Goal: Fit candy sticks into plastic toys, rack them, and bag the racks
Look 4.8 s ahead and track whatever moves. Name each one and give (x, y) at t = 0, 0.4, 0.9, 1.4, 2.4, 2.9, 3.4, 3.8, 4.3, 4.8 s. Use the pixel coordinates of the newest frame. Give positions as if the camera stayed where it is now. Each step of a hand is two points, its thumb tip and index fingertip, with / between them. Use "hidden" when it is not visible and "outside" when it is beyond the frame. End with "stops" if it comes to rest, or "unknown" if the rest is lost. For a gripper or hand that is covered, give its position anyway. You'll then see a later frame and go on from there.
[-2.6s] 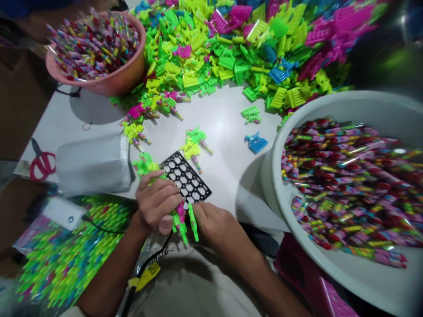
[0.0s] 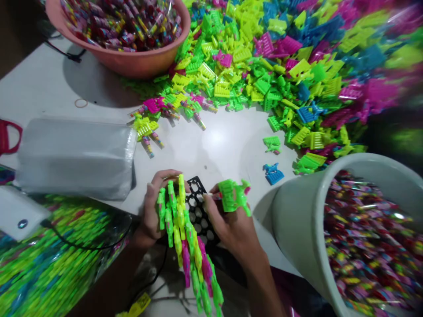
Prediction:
black perforated rack: (192, 214) (188, 213) (193, 220) (191, 221) (188, 221) (197, 229) (199, 223) (195, 223) (192, 213) (200, 219)
green toy with candy stick: (233, 196) (192, 206) hidden hidden hidden hidden hidden hidden hidden hidden
yellow toy with candy stick: (147, 127) (147, 127) (147, 127) (183, 142) (195, 224) hidden hidden hidden hidden hidden
yellow toy with candy stick: (140, 132) (140, 132) (140, 132) (140, 132) (140, 132) (140, 132) (160, 141) (227, 211) (208, 232) hidden
left hand: (146, 182)/(178, 176) (147, 182)/(176, 177) (152, 189)/(177, 182) unknown
right hand: (208, 196)/(208, 198) (192, 210)/(184, 206) (172, 148)/(175, 147) (183, 158)/(188, 159) (201, 229)/(195, 232) (144, 145)/(165, 159) (169, 153)/(176, 149) (212, 221)/(209, 223) (211, 238)/(204, 243) (197, 119)/(198, 102)

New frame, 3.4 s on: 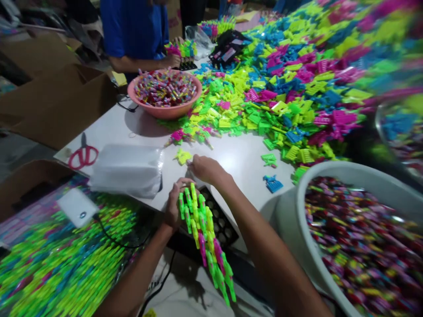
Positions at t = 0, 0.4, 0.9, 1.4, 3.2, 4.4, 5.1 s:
black perforated rack: (210, 218) (207, 216) (204, 214) (211, 220) (209, 216) (212, 217) (202, 226)
yellow toy with candy stick: (182, 157) (231, 205) (217, 225) hidden hidden hidden hidden
pink toy with candy stick: (177, 136) (177, 136) (177, 136) (175, 135) (202, 165) stops
pink toy with candy stick: hidden hidden hidden hidden (252, 187) (248, 270) hidden
left hand: (176, 182)/(191, 185) (178, 180)/(193, 185) (180, 180)/(194, 185) (197, 143)/(198, 132) (222, 231)/(223, 227) (222, 230)/(222, 228) (194, 239)/(210, 216)
right hand: (188, 165)/(193, 164) (220, 215)/(218, 218) (220, 233)/(215, 237) (208, 142)/(208, 132) (228, 246)/(224, 249) (237, 268)/(230, 268) (238, 189)/(239, 191)

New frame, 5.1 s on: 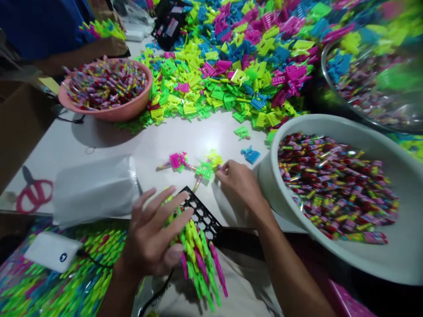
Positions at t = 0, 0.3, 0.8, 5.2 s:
yellow toy with candy stick: (214, 159) (230, 161) (193, 191) hidden
left hand: (180, 246)/(194, 213) (162, 205)/(176, 195) (155, 197)/(172, 186) unknown
right hand: (219, 172)/(221, 173) (223, 179)/(226, 181) (194, 198)/(193, 201) (239, 202)/(231, 195)

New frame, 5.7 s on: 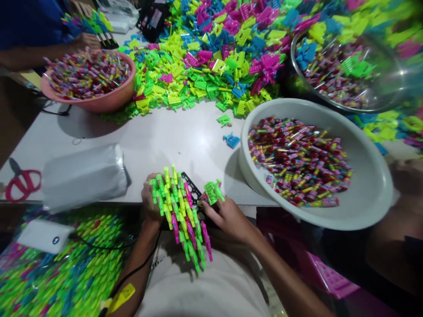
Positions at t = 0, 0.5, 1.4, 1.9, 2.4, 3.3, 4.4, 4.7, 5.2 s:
black perforated rack: hidden (182, 200) (160, 173) (158, 169) stops
green toy with candy stick: (213, 191) (197, 204) hidden hidden hidden hidden hidden hidden hidden
blue plastic toy: (231, 140) (231, 140) (231, 140) (231, 140) (227, 132) (240, 197) (205, 162) stops
green plastic toy: (224, 120) (224, 120) (224, 120) (224, 120) (224, 120) (224, 120) (224, 120) (227, 117) (231, 148)
wrapped candy stick: hidden hidden hidden hidden hidden (270, 207) (212, 169) stops
right hand: (204, 202)/(203, 203) (198, 211)/(195, 208) (170, 182)/(165, 173) (278, 166)/(269, 161) (263, 150)/(254, 155) (278, 213)/(279, 205) (272, 174)/(270, 178) (258, 181)/(260, 183) (308, 157)/(296, 163)

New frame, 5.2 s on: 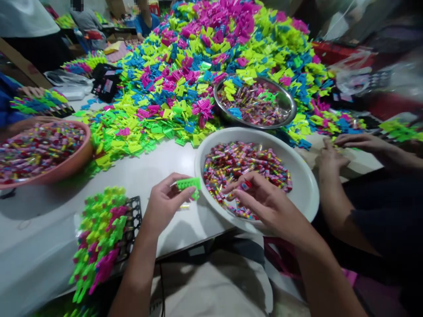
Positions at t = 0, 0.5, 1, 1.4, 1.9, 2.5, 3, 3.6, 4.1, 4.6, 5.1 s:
green plastic toy: (189, 186) (200, 226) (206, 236) (198, 237) (197, 245) (174, 217) (144, 192) stops
blue plastic toy: hidden hidden hidden hidden hidden hidden hidden hidden hidden (177, 151) (172, 196)
wrapped candy stick: (233, 194) (225, 221) (222, 233) (213, 235) (213, 245) (194, 220) hidden hidden hidden (144, 206) (144, 206)
left hand: (196, 187)/(192, 182) (209, 220)/(204, 214) (214, 227)/(210, 226) (206, 226)/(204, 228) (208, 232)/(207, 236) (176, 208)/(174, 205) (197, 136)/(188, 122) (197, 145)/(189, 132) (192, 136)/(188, 133) (172, 138)/(174, 144) (173, 194)/(176, 188)
right hand: (235, 188)/(233, 192) (225, 216)/(220, 220) (220, 223)/(219, 233) (214, 229)/(212, 236) (212, 236)/(213, 244) (227, 218)/(219, 209) (251, 197)/(242, 187) (249, 181)/(249, 180) (258, 179)/(251, 176) (266, 178)/(256, 174) (246, 174)/(250, 179)

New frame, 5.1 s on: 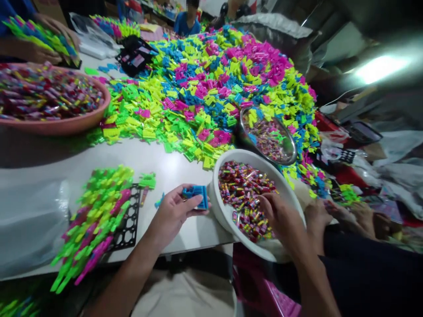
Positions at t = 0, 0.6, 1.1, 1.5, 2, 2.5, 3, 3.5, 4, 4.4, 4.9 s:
blue plastic toy: (196, 196) (164, 199) (169, 204) (191, 223) (207, 262) (219, 246) (258, 236) (236, 232) (222, 235) (221, 237) (217, 236)
wrapped candy stick: hidden (180, 198) (183, 200) (205, 220) (227, 261) (235, 247) (269, 240) (253, 234) (236, 238) (235, 241) (233, 244)
left hand: (205, 196)/(198, 189) (164, 195)/(170, 191) (173, 203)/(175, 197) (196, 224)/(197, 214) (207, 262)/(209, 251) (219, 249)/(223, 239) (254, 240)/(265, 230) (233, 237)/(247, 228) (214, 236)/(232, 233) (213, 238)/(218, 220) (228, 236)/(214, 225)
right hand: (260, 196)/(259, 202) (182, 200)/(178, 197) (184, 204)/(183, 199) (208, 228)/(202, 220) (230, 259)/(223, 264) (237, 257)/(234, 238) (273, 258)/(268, 230) (259, 236)/(245, 228) (233, 243)/(226, 227) (239, 244)/(224, 247) (231, 253)/(229, 237)

